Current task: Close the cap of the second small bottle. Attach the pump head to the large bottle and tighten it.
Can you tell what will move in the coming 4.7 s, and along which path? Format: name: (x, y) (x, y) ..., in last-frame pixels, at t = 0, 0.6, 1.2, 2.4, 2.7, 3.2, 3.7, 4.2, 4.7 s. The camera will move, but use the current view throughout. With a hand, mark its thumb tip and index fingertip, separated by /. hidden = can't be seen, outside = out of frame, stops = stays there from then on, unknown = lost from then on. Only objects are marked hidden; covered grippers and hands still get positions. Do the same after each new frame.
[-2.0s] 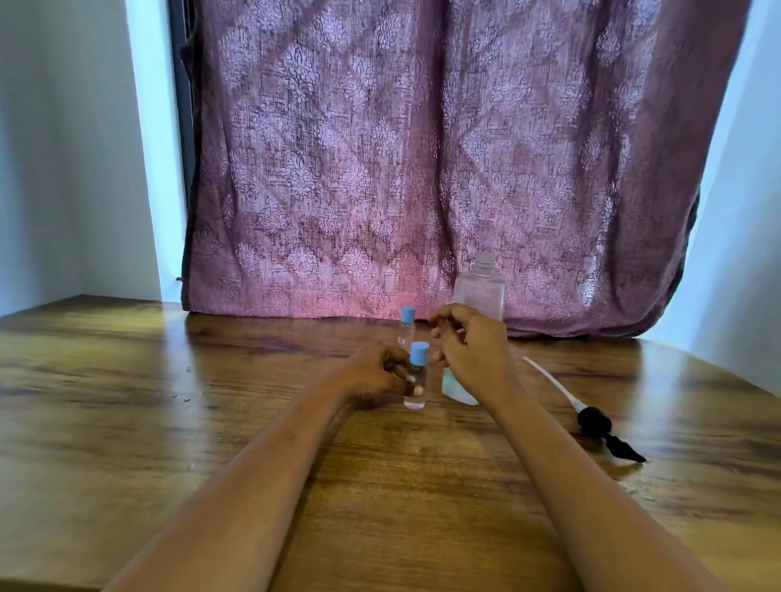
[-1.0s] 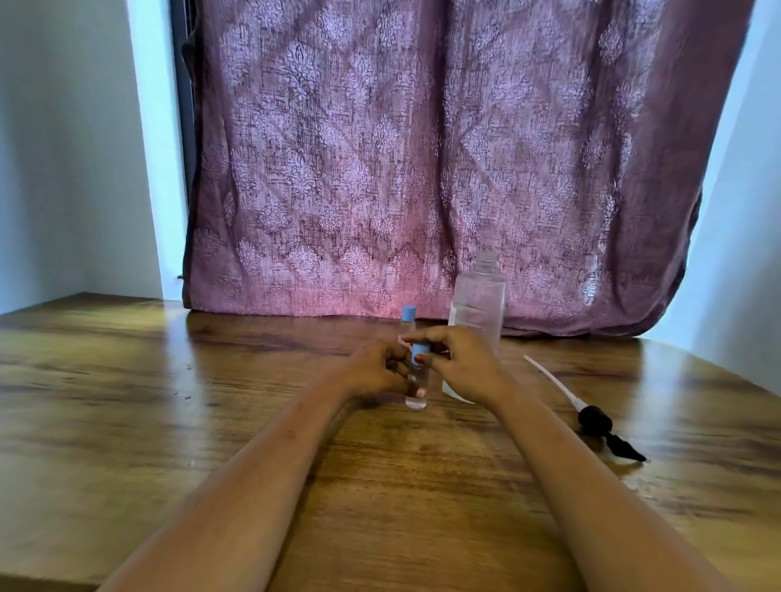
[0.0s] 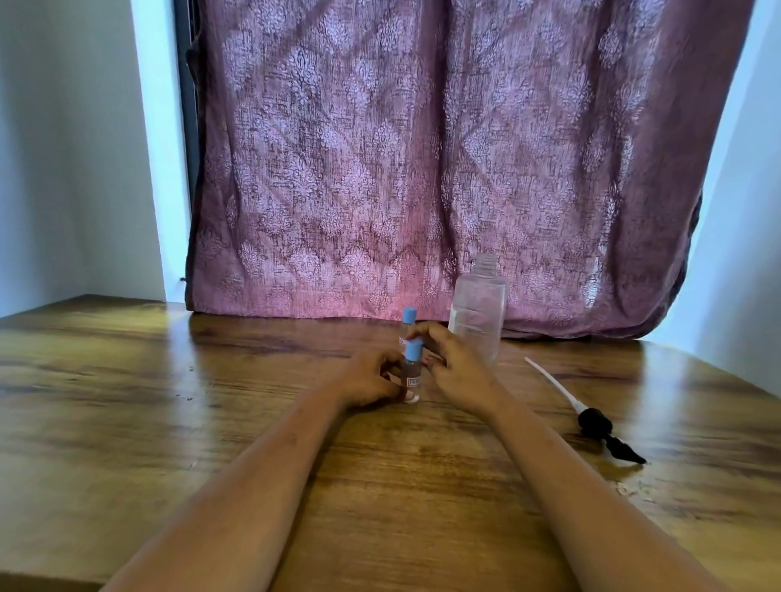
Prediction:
small clear bottle with blue cap: (412, 371) (376, 341) (381, 332) stops
black pump head with white tube: (594, 424) (594, 424) (594, 424) (609, 284) (578, 245) (642, 164) (670, 156) (500, 264) (500, 249)
large clear labelled bottle: (477, 330) (477, 330) (477, 330) (456, 326) (454, 323) (459, 322) (462, 326) (469, 329) (469, 327)
left hand: (413, 396)/(414, 370) (375, 361)/(369, 343) (373, 350)/(356, 314) (467, 351)/(442, 318) (455, 353)/(434, 314) (457, 355)/(432, 307) (461, 357)/(434, 312) (473, 362)/(443, 309) (474, 357)/(447, 308)
right hand: (431, 361)/(404, 340) (412, 374)/(391, 366) (410, 398)/(385, 394) (574, 294)/(611, 268) (550, 268)/(560, 252) (616, 201)/(607, 173) (648, 192)/(636, 168) (512, 266)/(465, 234) (481, 258)/(525, 217)

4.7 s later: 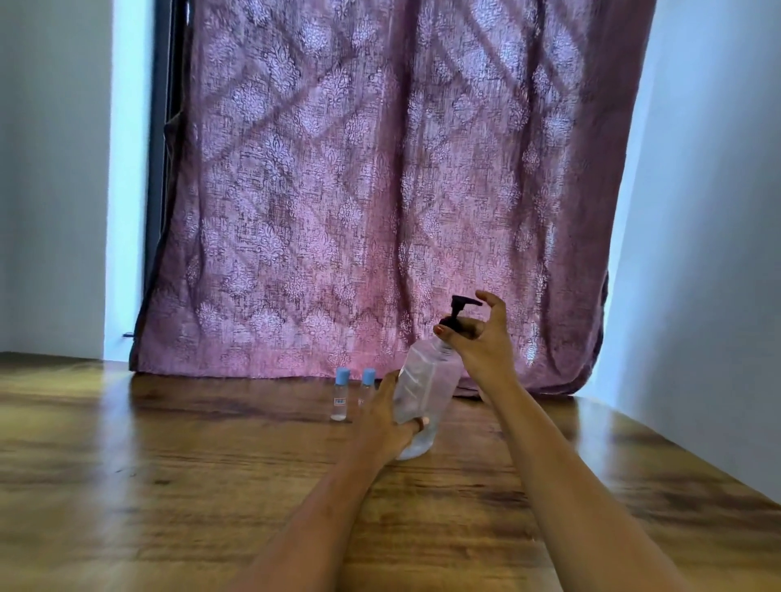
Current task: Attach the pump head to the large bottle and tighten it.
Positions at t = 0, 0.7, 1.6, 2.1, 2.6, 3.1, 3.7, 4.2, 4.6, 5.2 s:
black pump head with white tube: (451, 322) (464, 330) (471, 331) (473, 334) (467, 334) (474, 338) (477, 337) (482, 335) (457, 327) (466, 320)
large clear labelled bottle: (426, 392) (436, 396) (445, 401) (448, 403) (444, 403) (446, 404) (445, 403) (453, 406) (448, 399) (458, 387)
left hand: (430, 421)/(405, 373) (438, 420)/(419, 378) (447, 425)/(430, 378) (444, 424)/(431, 379) (445, 425)/(427, 385) (449, 428)/(429, 382) (454, 429)/(426, 377) (464, 428)/(429, 381) (454, 439)/(426, 389) (405, 433)/(409, 396)
right hand: (436, 329)/(471, 295) (457, 347)/(467, 328) (463, 336)/(465, 319) (470, 335)/(469, 316) (470, 337)/(464, 320) (468, 333)/(467, 321) (463, 336)/(462, 322) (460, 335)/(475, 327) (415, 395)/(473, 354) (445, 398)/(480, 374)

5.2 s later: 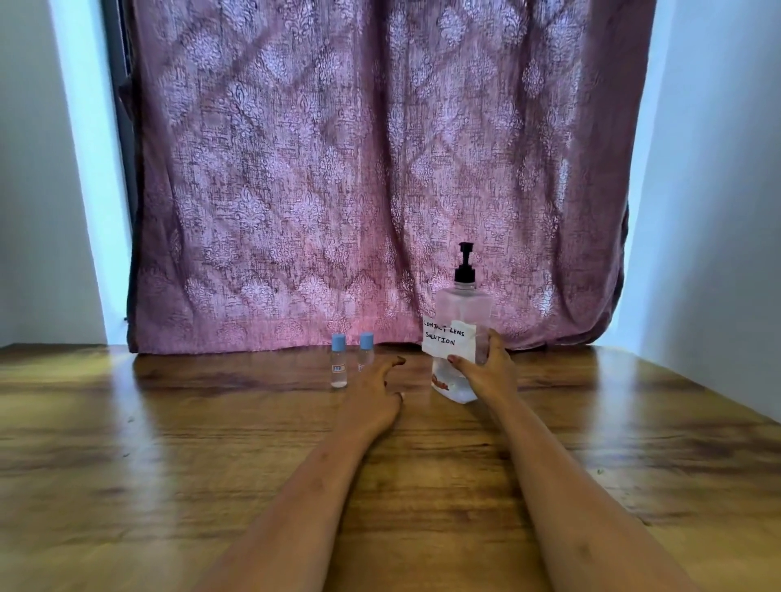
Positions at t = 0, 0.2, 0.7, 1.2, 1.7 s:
black pump head with white tube: (465, 272) (457, 271) (439, 273) stops
large clear labelled bottle: (460, 344) (453, 339) (435, 344) stops
left hand: (404, 396)/(407, 357) (402, 393)/(407, 361) (420, 391)/(405, 345) (427, 405)/(416, 347) (419, 401)/(406, 349)
right hand: (447, 356)/(485, 328) (443, 350)/(476, 326) (438, 358)/(449, 332) (430, 345)/(450, 324) (426, 350)/(471, 312)

